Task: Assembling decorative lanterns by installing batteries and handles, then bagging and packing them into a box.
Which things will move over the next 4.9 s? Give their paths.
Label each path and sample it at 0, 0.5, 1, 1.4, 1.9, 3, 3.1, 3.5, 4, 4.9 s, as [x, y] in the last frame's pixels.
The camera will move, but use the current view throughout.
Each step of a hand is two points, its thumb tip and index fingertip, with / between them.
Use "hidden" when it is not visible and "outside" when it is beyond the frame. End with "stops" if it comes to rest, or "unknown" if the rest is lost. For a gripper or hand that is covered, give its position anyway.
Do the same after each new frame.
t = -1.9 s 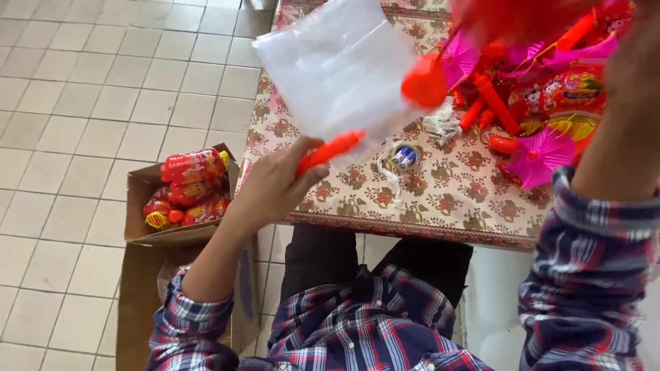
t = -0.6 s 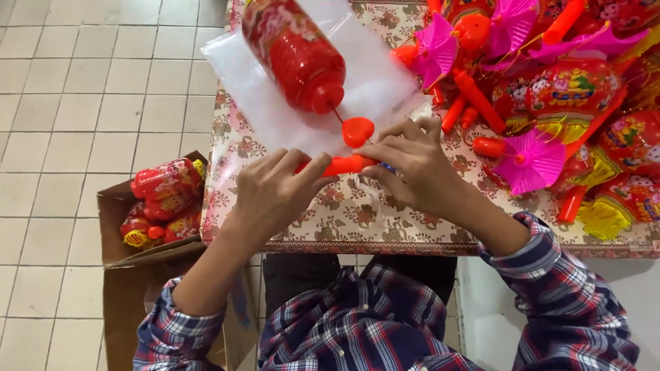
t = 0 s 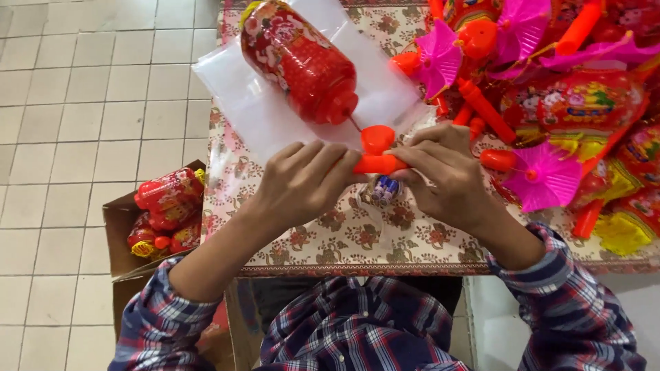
orange handle tube: [351, 165] [351, 167] [352, 168] [359, 158] [352, 161] [355, 159] [355, 159] [358, 155] [354, 160] [346, 137]
orange handle cap: [392, 164] [392, 163] [396, 160] [398, 155] [392, 156] [392, 152] [393, 152] [395, 152] [395, 149] [388, 150]
left hand: [369, 172]/[355, 158] [377, 205]/[351, 144] [361, 175]/[360, 173] [371, 169]/[360, 154] [373, 180]/[356, 158] [366, 179]/[352, 152] [359, 165]/[358, 158] [361, 156]/[356, 148] [369, 195]/[349, 149] [348, 149]/[353, 130]
right hand: [389, 173]/[390, 152] [390, 175]/[392, 155] [395, 169]/[394, 153] [397, 165]/[397, 147] [389, 167]/[391, 148] [389, 162]/[390, 144] [391, 161]/[393, 143] [392, 161]/[395, 142] stops

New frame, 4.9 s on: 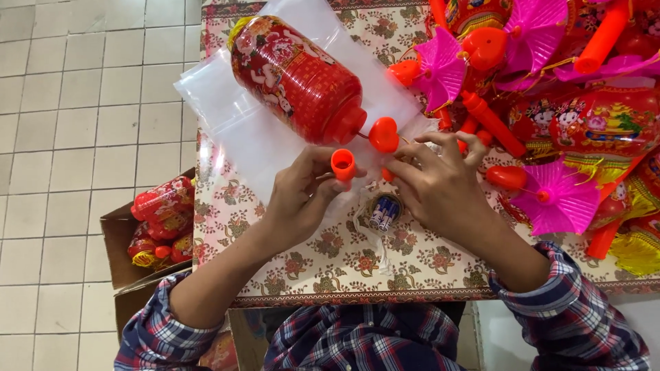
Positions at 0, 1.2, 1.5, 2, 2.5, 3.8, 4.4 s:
orange handle tube: [341, 169] [365, 188] [364, 191] [369, 198] [370, 199] [350, 186] [356, 192]
orange handle cap: [389, 173] [411, 173] [411, 173] [411, 173] [411, 173] [394, 183] [385, 189]
blue and white battery: [382, 211] [420, 178] [407, 197] [399, 199] hidden hidden hidden
blue and white battery: [390, 214] [417, 198] [412, 211] [413, 204] [420, 204] [378, 183] hidden
left hand: [344, 184]/[350, 161] [368, 197]/[368, 180] [370, 200]/[370, 184] [375, 205]/[379, 188] [375, 206]/[378, 189] [365, 199]/[361, 179] [369, 203]/[367, 184]
right hand: [396, 177]/[391, 167] [424, 199]/[429, 194] [423, 212]/[421, 201] [404, 208]/[411, 188] [419, 219]/[449, 210] [397, 191]/[391, 172] [388, 190]/[384, 185]

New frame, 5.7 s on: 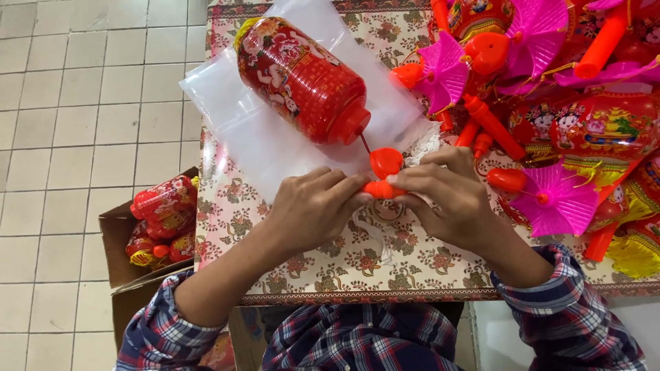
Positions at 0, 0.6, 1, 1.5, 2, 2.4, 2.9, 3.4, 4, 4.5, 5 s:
left hand: [371, 195]/[367, 184] [370, 196]/[365, 188] [371, 197]/[370, 179] [369, 192]/[366, 175] [372, 194]/[370, 177] [372, 193]/[370, 179] [370, 196]/[367, 173] [368, 195]/[359, 171] [367, 194]/[359, 178] [371, 191]/[370, 171] [374, 205]/[364, 180]

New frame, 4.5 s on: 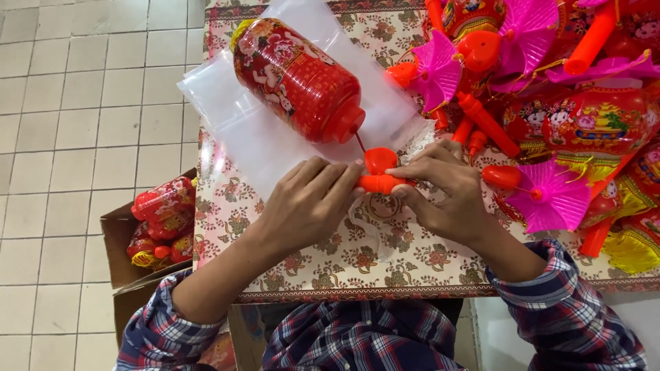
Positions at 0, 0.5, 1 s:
left hand: [365, 189]/[364, 169] [368, 203]/[358, 178] [369, 196]/[361, 177]

